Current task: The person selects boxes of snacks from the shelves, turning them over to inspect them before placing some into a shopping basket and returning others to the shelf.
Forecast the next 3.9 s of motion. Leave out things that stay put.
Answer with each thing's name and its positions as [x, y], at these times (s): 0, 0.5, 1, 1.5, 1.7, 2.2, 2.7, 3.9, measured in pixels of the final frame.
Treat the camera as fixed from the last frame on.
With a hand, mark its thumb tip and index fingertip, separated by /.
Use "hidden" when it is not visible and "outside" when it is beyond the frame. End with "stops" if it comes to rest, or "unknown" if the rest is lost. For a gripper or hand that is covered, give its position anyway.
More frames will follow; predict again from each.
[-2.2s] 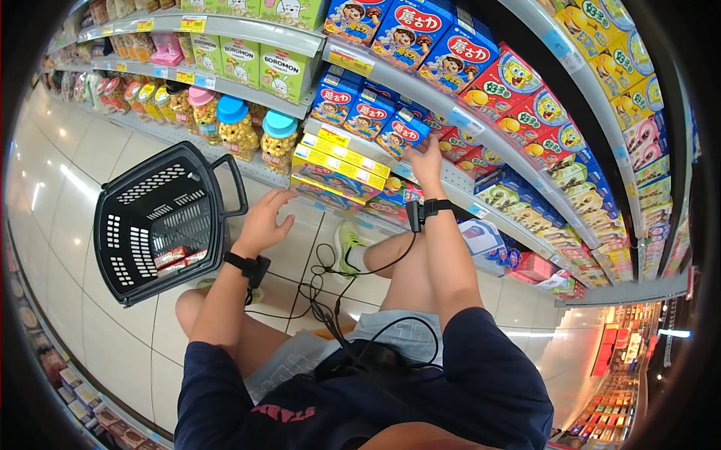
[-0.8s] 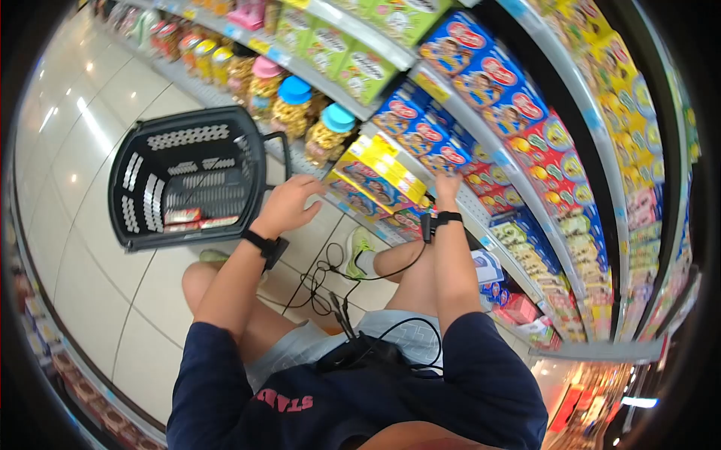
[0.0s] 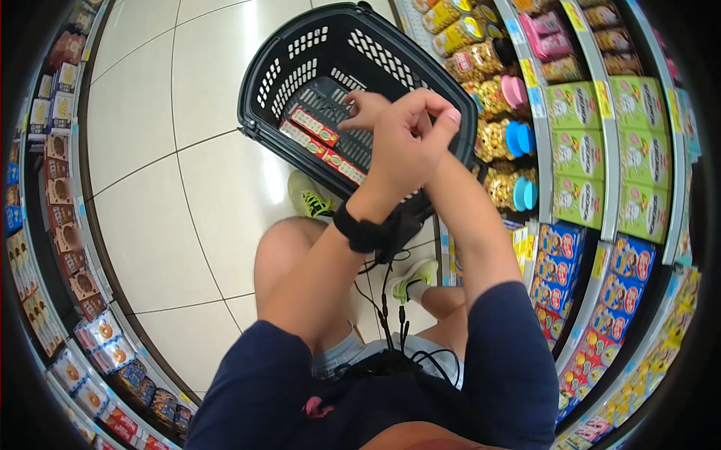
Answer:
red SpongeBob snack box: [313, 126] [306, 121] [322, 110] [484, 92] [582, 200] [536, 293] [529, 293] [557, 274]
red SpongeBob snack box: [302, 139] [296, 136] [311, 119] [458, 82] [568, 181] [529, 275] [540, 269] [542, 275]
left hand: [453, 117]/[448, 119] [441, 107]/[436, 105] [469, 122]/[465, 120] [500, 110]/[493, 77] [548, 197]/[537, 167] [511, 318]/[536, 273] [514, 291]/[549, 263] [525, 252]/[536, 205]
right hand: [348, 127]/[344, 109] [318, 148]/[314, 107] [323, 143]/[331, 100] [499, 124]/[494, 93] [570, 237]/[574, 200] [518, 309]/[533, 281] [516, 298]/[547, 275] [556, 309]/[552, 275]

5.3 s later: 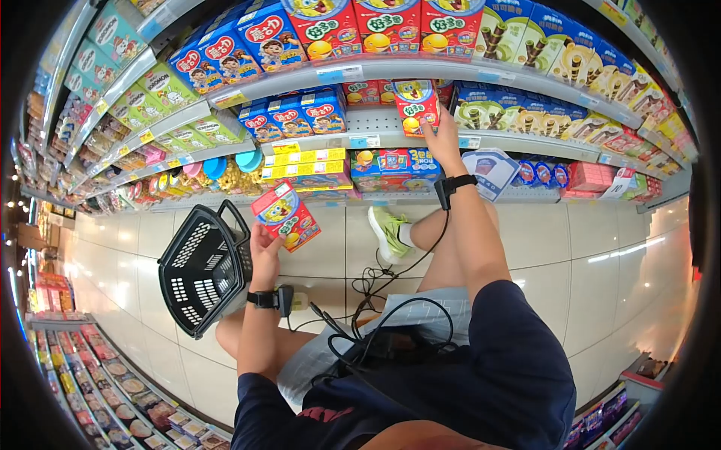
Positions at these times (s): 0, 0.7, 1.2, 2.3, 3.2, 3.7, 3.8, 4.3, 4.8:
red SpongeBob snack box: [417, 108] [423, 104] [425, 105] [438, 106] stops
red SpongeBob snack box: [286, 217] [374, 115] [381, 109] [417, 127] [390, 105] [397, 105] stops
left hand: [284, 235]/[272, 215] [367, 137]/[358, 111] [379, 127]/[365, 105] [399, 135]/[408, 113] [380, 113]/[376, 95] [387, 109]/[382, 92] [386, 108]/[382, 91] [387, 107]/[385, 95] [386, 111]/[384, 100]
right hand: [423, 119]/[437, 104] [430, 120]/[446, 107] [439, 118]/[447, 120] [440, 124]/[429, 135] [415, 128]/[413, 137] [406, 129]/[409, 140] [404, 129]/[407, 140] [397, 136]/[401, 140] [392, 140]/[398, 143]

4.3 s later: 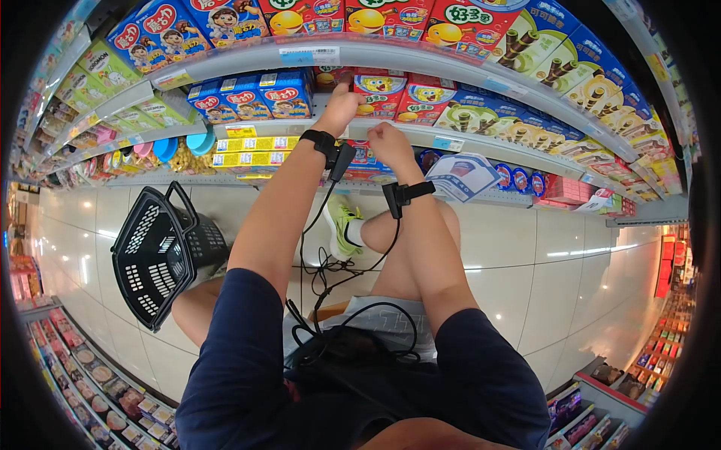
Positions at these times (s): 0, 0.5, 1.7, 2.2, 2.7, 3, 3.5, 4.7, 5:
red SpongeBob snack box: hidden hidden hidden hidden [179, 276] [197, 268] [189, 269] [235, 193] [281, 124]
left hand: [363, 95]/[362, 80] [362, 101]/[361, 86] [320, 123]/[318, 94] [171, 240]/[175, 232] [121, 276]/[121, 272] [111, 270]/[109, 268] [111, 264]/[108, 264] [241, 205]/[228, 178] [270, 139]/[251, 96]
right hand: [370, 130]/[374, 134] [364, 134]/[370, 137] [326, 142]/[339, 139] [189, 200]/[194, 195] [152, 263]/[158, 256] [203, 270]/[194, 261] [190, 267]/[181, 269] [265, 197]/[236, 155] [301, 187]/[295, 171]

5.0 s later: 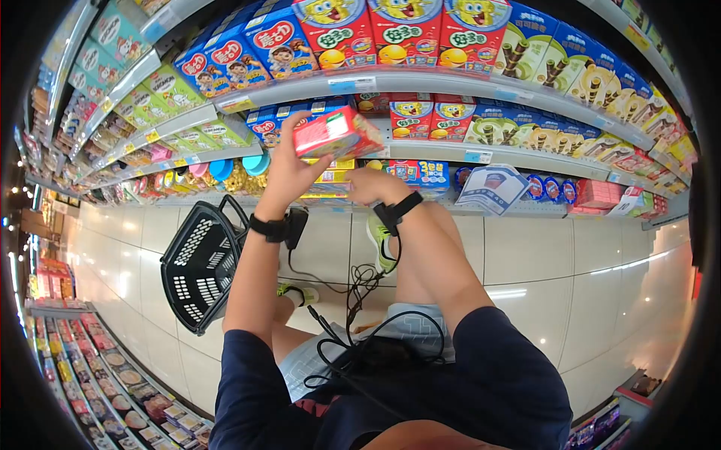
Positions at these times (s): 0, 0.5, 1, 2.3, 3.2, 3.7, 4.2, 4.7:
red SpongeBob snack box: [336, 135] [367, 108] [363, 108] [352, 108] [365, 113] [366, 114] stops
left hand: [325, 151]/[310, 116] [352, 127]/[346, 99] [349, 125]/[340, 101] [345, 124]/[332, 99] [355, 125]/[347, 105] [357, 117]/[341, 101] [358, 120]/[351, 100] [352, 123]/[340, 97]
right hand: [350, 198]/[344, 186] [344, 203]/[343, 195] [364, 188]/[374, 184] [411, 111]/[411, 100] [408, 112]/[409, 102] [392, 112]/[407, 102] [395, 112]/[407, 103] [400, 109]/[409, 100]

